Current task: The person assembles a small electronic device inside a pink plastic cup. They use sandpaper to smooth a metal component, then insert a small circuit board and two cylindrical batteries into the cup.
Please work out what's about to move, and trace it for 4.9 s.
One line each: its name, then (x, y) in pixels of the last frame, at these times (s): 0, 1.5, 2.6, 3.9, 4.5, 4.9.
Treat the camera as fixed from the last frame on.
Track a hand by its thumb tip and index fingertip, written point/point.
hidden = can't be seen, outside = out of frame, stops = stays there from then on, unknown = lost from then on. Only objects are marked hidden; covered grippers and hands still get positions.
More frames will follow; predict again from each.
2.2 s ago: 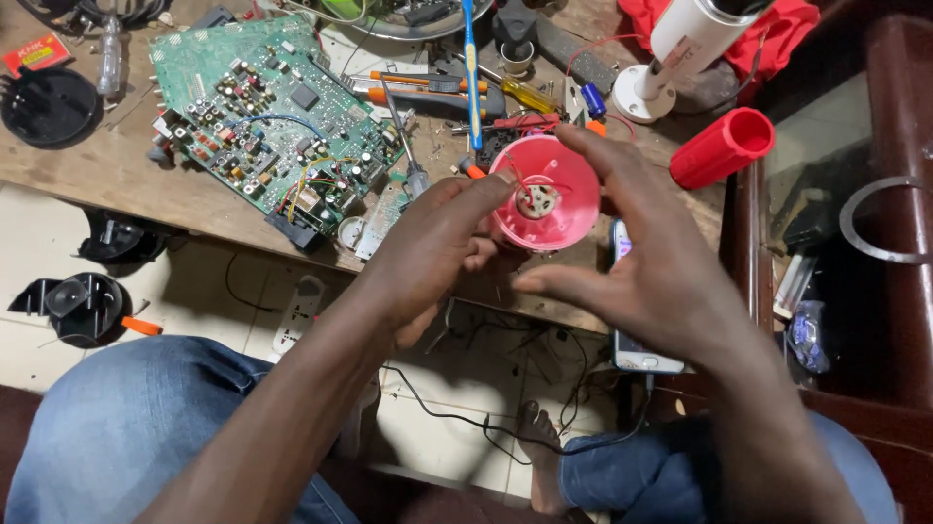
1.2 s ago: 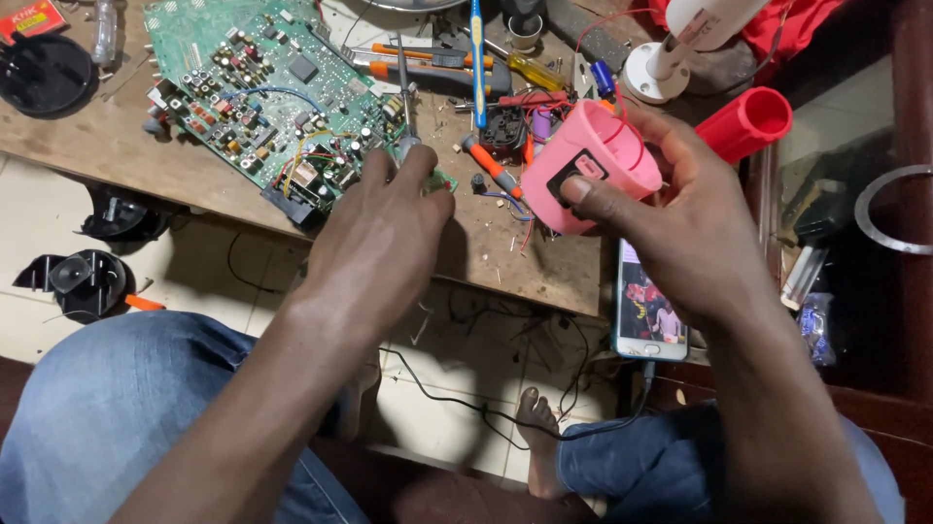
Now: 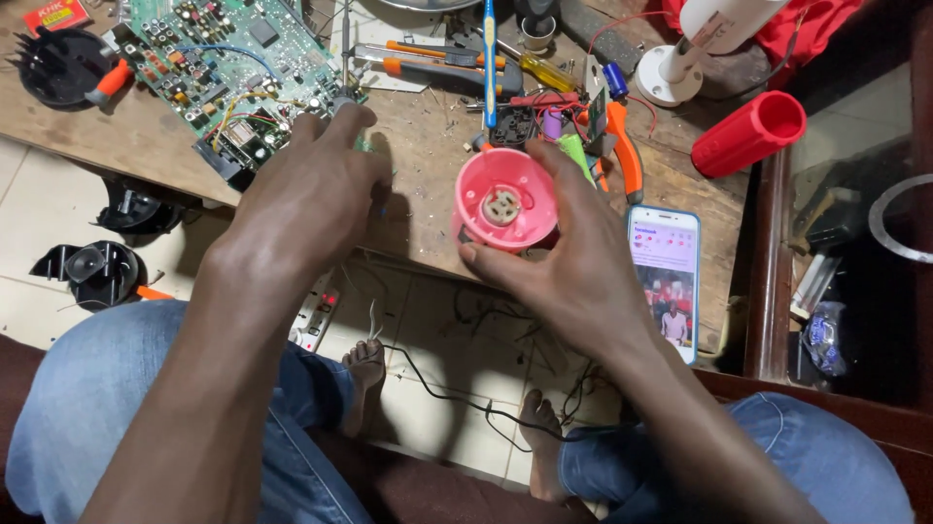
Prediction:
green battery with wires: (574, 154) (577, 163) (690, 62) (648, 79) (666, 78) (703, 61)
purple cylindrical battery: (551, 125) (551, 125) (551, 125) (552, 159) (536, 158) (557, 153)
grey soldering iron: (345, 105) (338, 124) stops
left hand: (355, 203)/(364, 202) (519, 291)/(523, 129) (520, 195)/(520, 123) (549, 153)/(532, 127) (521, 138)/(565, 107) (560, 157)/(613, 98)
right hand: (462, 252)/(535, 143) (573, 184)/(598, 178) (693, 90)/(681, 92) (661, 106)/(631, 96) (691, 85)/(630, 89) (735, 69)/(659, 69)

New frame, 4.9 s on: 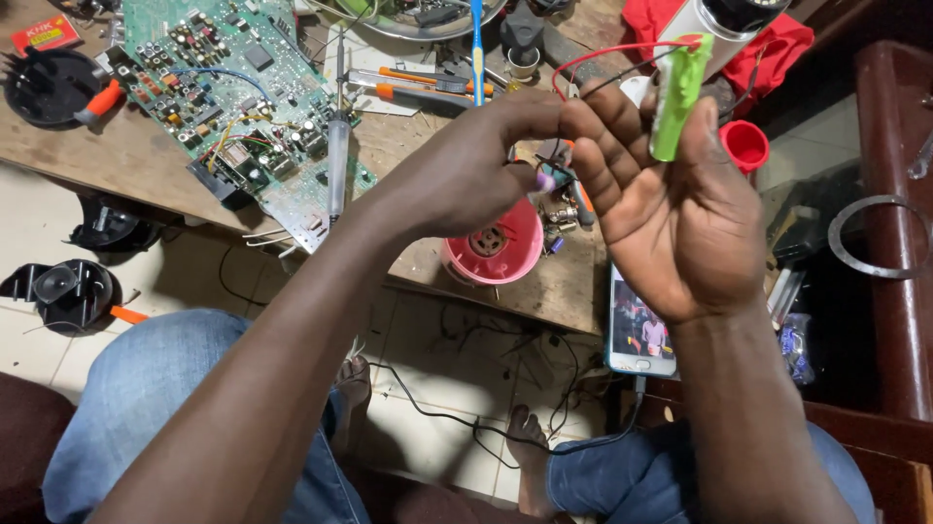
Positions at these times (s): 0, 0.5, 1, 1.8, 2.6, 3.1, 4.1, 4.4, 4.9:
green battery with wires: (679, 96) (738, 83) (707, 91) (613, 124) (669, 97) (577, 151) (543, 171) (534, 173) (534, 173)
purple cylindrical battery: (547, 175) (554, 182) (575, 142) (543, 150) (550, 135) (546, 117) (518, 121) (546, 146) (660, 169)
small green circuit board: (557, 172) (569, 120) (552, 78) (515, 74) (525, 64) (514, 44) (482, 50) (528, 69) (604, 137)
left hand: (550, 179)/(598, 126) (557, 143)/(564, 119) (577, 116)/(574, 47) (556, 96)/(516, 36) (527, 101)/(507, 24) (535, 90)/(500, 4) (489, 128)/(453, 21) (520, 156)/(497, 30) (522, 319)/(523, 112)
right hand: (707, 104)/(640, 102) (767, 94)/(703, 93) (743, 100)/(663, 110) (656, 130)/(612, 134) (706, 102)/(652, 104) (620, 147)/(577, 149) (565, 170)/(567, 165) (561, 177)/(572, 121) (682, 138)/(658, 107)

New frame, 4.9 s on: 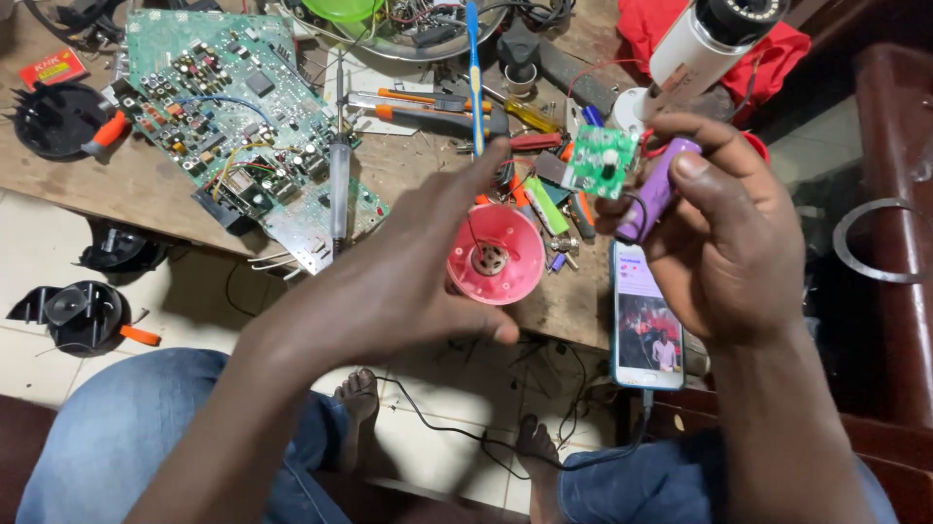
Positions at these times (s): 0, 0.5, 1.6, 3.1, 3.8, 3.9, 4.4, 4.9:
pink plastic cup: (496, 255) (494, 251) (484, 257) (476, 251) (479, 260) stops
purple cylindrical battery: (657, 191) (591, 198) (524, 222) (504, 245) (500, 242) (501, 240) (493, 244) (492, 242)
small green circuit board: (601, 160) (551, 257) (481, 268) (470, 281) stops
left hand: (524, 345)/(518, 140) (482, 319)/(509, 157) (514, 341)/(451, 185) (444, 225)/(469, 209) (466, 200)/(472, 196) (462, 198)/(472, 199) (458, 202)/(466, 203) (455, 212)/(471, 203)
right hand: (679, 161)/(653, 130) (586, 217)/(585, 167) (503, 235)/(522, 190) (476, 242)/(493, 217) (473, 243)/(488, 216) (474, 240)/(489, 214) (473, 247)/(484, 226) (478, 246)/(489, 225)

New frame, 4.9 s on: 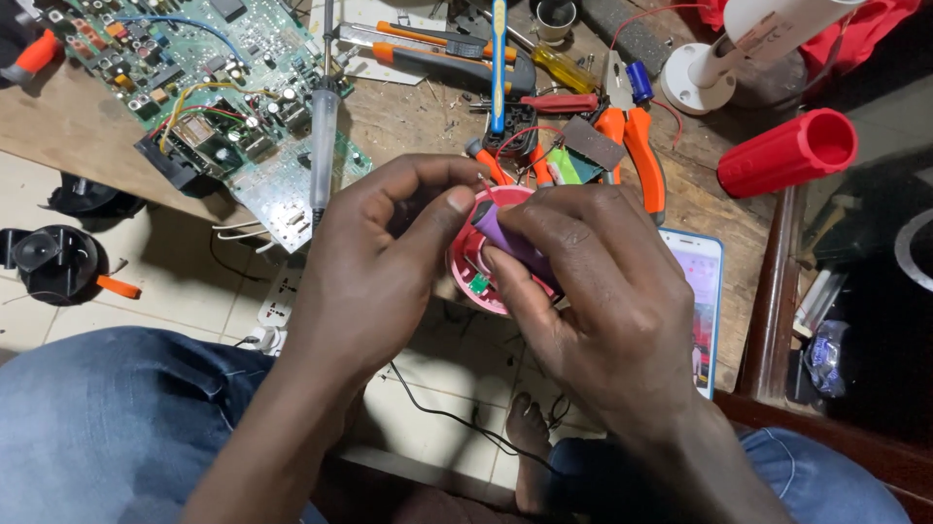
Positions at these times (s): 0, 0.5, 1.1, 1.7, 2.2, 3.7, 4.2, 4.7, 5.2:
pink plastic cup: (496, 250) (497, 250) (513, 262) (526, 233) (535, 216) (539, 229) (545, 219) (552, 225) (527, 234)
purple cylindrical battery: (510, 240) (514, 241) (534, 261) (552, 239) (553, 224) (554, 233) (576, 232) (572, 232) (539, 234)
small green circuit board: (480, 284) (483, 283) (486, 282) (517, 271) (519, 254) (512, 271) stops
left hand: (464, 193)/(486, 181) (479, 263)/(499, 199) (485, 279)/(488, 190) (505, 281)/(473, 178) (511, 277)/(470, 164) (494, 255)/(488, 174) (519, 254)/(489, 168) (527, 275)/(500, 166) (492, 269)/(483, 184)
right hand: (492, 244)/(509, 218) (490, 238)/(507, 216) (514, 291)/(542, 248) (567, 268)/(582, 219) (555, 282)/(623, 215) (538, 274)/(533, 269) (553, 271)/(546, 268) (547, 269)/(543, 264) (548, 256)/(565, 205)

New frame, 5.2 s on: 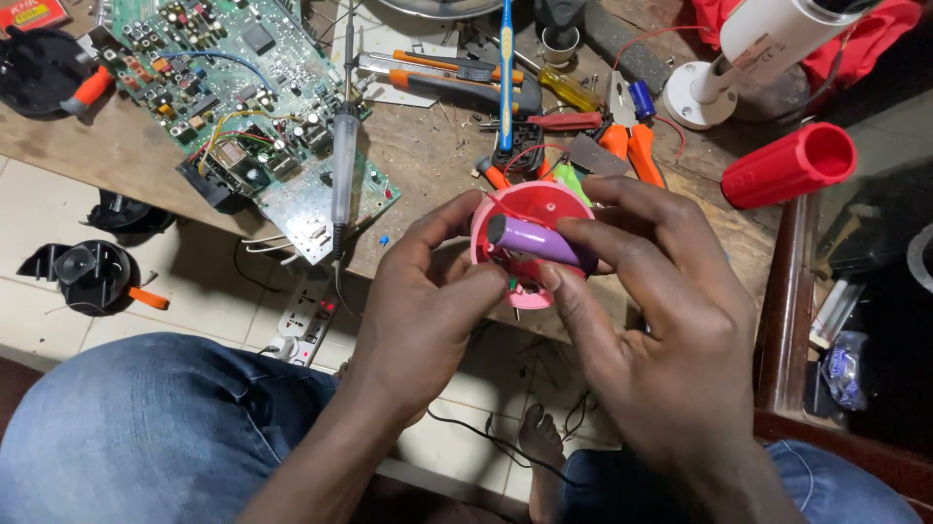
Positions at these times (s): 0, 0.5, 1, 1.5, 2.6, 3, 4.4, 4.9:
pink plastic cup: (531, 243) (541, 246) (530, 244) (534, 249) (527, 233) (537, 250) (546, 256) (536, 248)
purple cylindrical battery: (539, 243) (549, 250) (534, 251) (536, 255) (557, 205) (575, 196) (570, 202) (548, 237)
left hand: (499, 277)/(490, 197) (515, 273)/(507, 197) (502, 282)/(504, 187) (477, 276)/(523, 196) (510, 245)/(512, 214) (512, 257)/(514, 226) (557, 317)/(519, 187) (530, 315)/(491, 164)
right hand: (548, 263)/(563, 216) (557, 262)/(578, 233) (551, 273)/(574, 230) (553, 282)/(584, 243) (532, 287)/(532, 252) (559, 276)/(564, 252) (570, 288)/(564, 256) (535, 319)/(521, 270)

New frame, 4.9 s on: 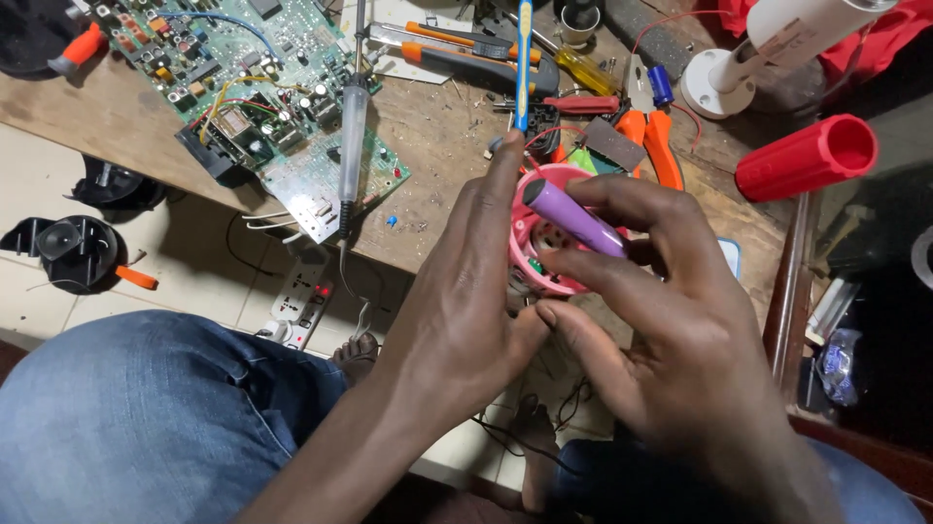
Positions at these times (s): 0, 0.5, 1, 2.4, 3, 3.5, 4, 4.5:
pink plastic cup: (558, 230) (571, 215) (577, 230) (594, 241) (595, 247) (583, 245) (585, 238) (570, 250)
purple cylindrical battery: (574, 218) (585, 213) (578, 229) (612, 229) (615, 234) (599, 234) (592, 224) (575, 242)
small green circuit board: (539, 265) (546, 264) (553, 273) (570, 279) (567, 284) (554, 282) (556, 278) hidden
left hand: (546, 300)/(515, 140) (553, 278)/(546, 171) (548, 288)/(553, 195) (551, 310)/(564, 173) (580, 305)/(577, 142) (574, 295)/(577, 169) (596, 315)/(566, 151) (560, 243)/(576, 163)
right hand: (557, 303)/(544, 252) (592, 261)/(611, 211) (593, 258)/(603, 213) (607, 241)/(626, 204) (600, 251)/(621, 198) (591, 249)/(613, 203) (628, 242)/(638, 198) (622, 253)/(632, 213)

